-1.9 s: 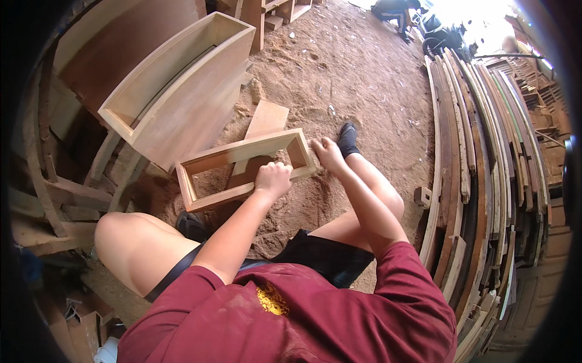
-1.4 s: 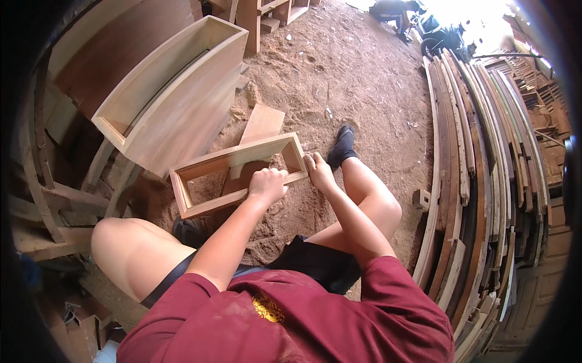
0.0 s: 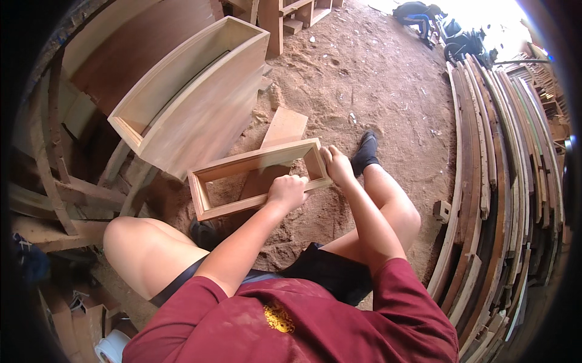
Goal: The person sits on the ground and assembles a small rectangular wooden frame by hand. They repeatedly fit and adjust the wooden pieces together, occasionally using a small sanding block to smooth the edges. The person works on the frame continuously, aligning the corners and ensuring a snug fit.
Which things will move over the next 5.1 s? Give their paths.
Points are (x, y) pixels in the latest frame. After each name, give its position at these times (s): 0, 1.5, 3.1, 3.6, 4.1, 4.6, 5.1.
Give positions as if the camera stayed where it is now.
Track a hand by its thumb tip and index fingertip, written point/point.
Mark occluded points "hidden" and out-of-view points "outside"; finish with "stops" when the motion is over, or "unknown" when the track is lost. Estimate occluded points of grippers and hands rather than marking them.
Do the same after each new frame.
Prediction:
small rectangular wooden frame: (260, 179) (266, 165) (277, 164) stops
small sanding block: (326, 155) (324, 163) (286, 222) (274, 226) (280, 227) (294, 223) (307, 219)
left hand: (310, 192)/(300, 187) (251, 156)/(243, 148) (265, 154)/(250, 147) stops
right hand: (323, 149)/(326, 152) (318, 149)/(316, 163) (283, 223)/(285, 220) (272, 228)/(275, 224) (277, 229)/(281, 225) (296, 225)/(294, 225) (306, 219)/(309, 217)

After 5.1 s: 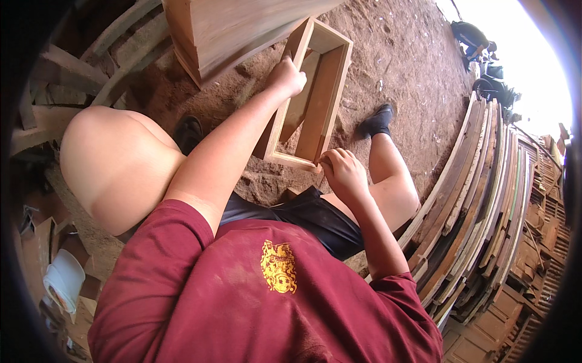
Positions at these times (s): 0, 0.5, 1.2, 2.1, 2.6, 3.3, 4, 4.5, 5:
small sanding block: (325, 163) (302, 157) (301, 154) (326, 161) (323, 138) (320, 112) (323, 95) (322, 98) (321, 100)
left hand: (303, 74)/(287, 64) (301, 75)/(286, 61) (302, 75)/(286, 58) (298, 75)/(285, 52) (296, 74)/(288, 61) (289, 70)/(281, 56) (282, 167)/(270, 171) (294, 142)/(284, 141) (290, 190)/(284, 194)
right hand: (324, 163)/(327, 162) (301, 158)/(301, 154) (299, 159)/(298, 151) (321, 157)/(326, 157) (327, 135)/(330, 128) (321, 109)/(321, 115) (318, 90)/(333, 90) (317, 95)/(325, 97) (321, 96)/(330, 95)

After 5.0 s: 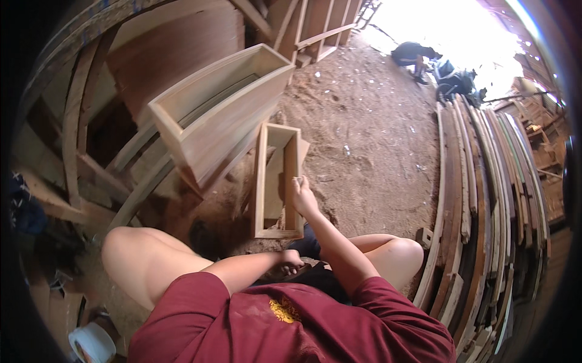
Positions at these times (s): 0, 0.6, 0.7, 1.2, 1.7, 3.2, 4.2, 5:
small sanding block: (298, 182) (303, 170) (303, 171) (304, 169) (306, 135) (308, 140) (307, 159) (300, 170)
left hand: (301, 264)/(298, 270) (288, 164)/(275, 151) (278, 162)/(259, 143) (269, 175)/(257, 157) (270, 180)/(260, 164) (270, 182)/(258, 164) (305, 164)/(300, 165) (299, 167)/(296, 166)
right hand: (295, 179)/(305, 176) (296, 167)/(307, 169) (297, 167)/(309, 169) (296, 166)/(307, 170) (304, 127)/(306, 135) (305, 132)/(311, 135) (304, 151)/(305, 155) (298, 155)/(294, 156)

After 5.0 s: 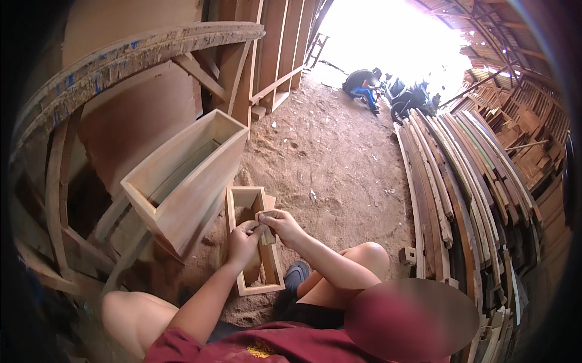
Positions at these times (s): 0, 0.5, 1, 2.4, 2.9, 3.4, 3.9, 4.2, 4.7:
small sanding block: (266, 229) (270, 222) (277, 210) (273, 192) (272, 195) (274, 196) (274, 194) (278, 210) (281, 228)
left hand: (264, 227)/(261, 226) (269, 233)/(263, 230) (251, 236)/(230, 231) (242, 244)/(228, 236) (241, 244)/(228, 237) (242, 245)/(230, 237) (241, 242)/(228, 235) (242, 241)/(229, 232) (241, 241)/(228, 230)
right hand: (261, 216)/(258, 217) (273, 204)/(267, 209) (275, 199)/(280, 209) (268, 185)/(271, 191) (265, 188)/(268, 194) (267, 190)/(271, 196) (267, 188)/(269, 195) (272, 205)/(275, 212) (274, 221)/(279, 228)

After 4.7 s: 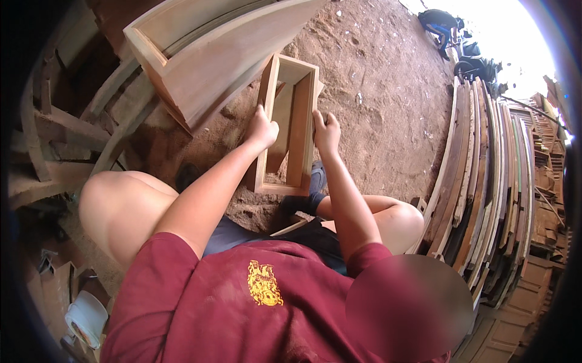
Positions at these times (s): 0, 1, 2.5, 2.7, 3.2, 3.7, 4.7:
small rectangular wooden frame: (286, 125) (292, 108) stops
small sanding block: (322, 121) (321, 152) (322, 157) (319, 166) (320, 155) (318, 163) (319, 174)
left hand: (269, 122)/(257, 105) (278, 99)/(269, 79) (283, 99)/(271, 80) unknown
right hand: (317, 110)/(320, 121) (315, 147)/(318, 157) (316, 154)/(320, 162) (313, 159)/(318, 168) (313, 155)/(318, 160) (312, 158)/(317, 163) (313, 167)/(319, 169)

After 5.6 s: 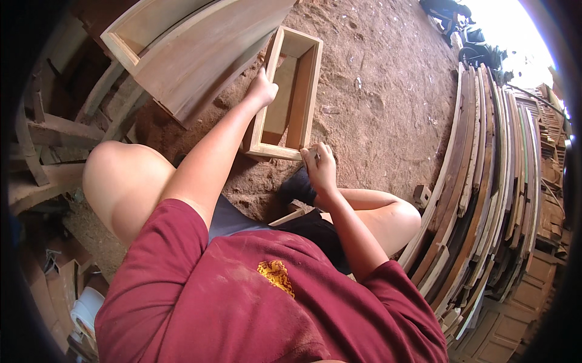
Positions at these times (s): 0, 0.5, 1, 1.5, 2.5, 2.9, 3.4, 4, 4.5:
small sanding block: (313, 153) (313, 147) (305, 150) (305, 159) (305, 153) (305, 153) (306, 150) (314, 109) (326, 63)
right hand: (305, 148)/(312, 149) (303, 142)/(312, 143) (303, 146)/(310, 151) (299, 153)/(304, 149) (297, 152)/(303, 151) (297, 152)/(304, 152) (298, 149)/(305, 151) (313, 96)/(317, 105) (325, 52)/(328, 61)

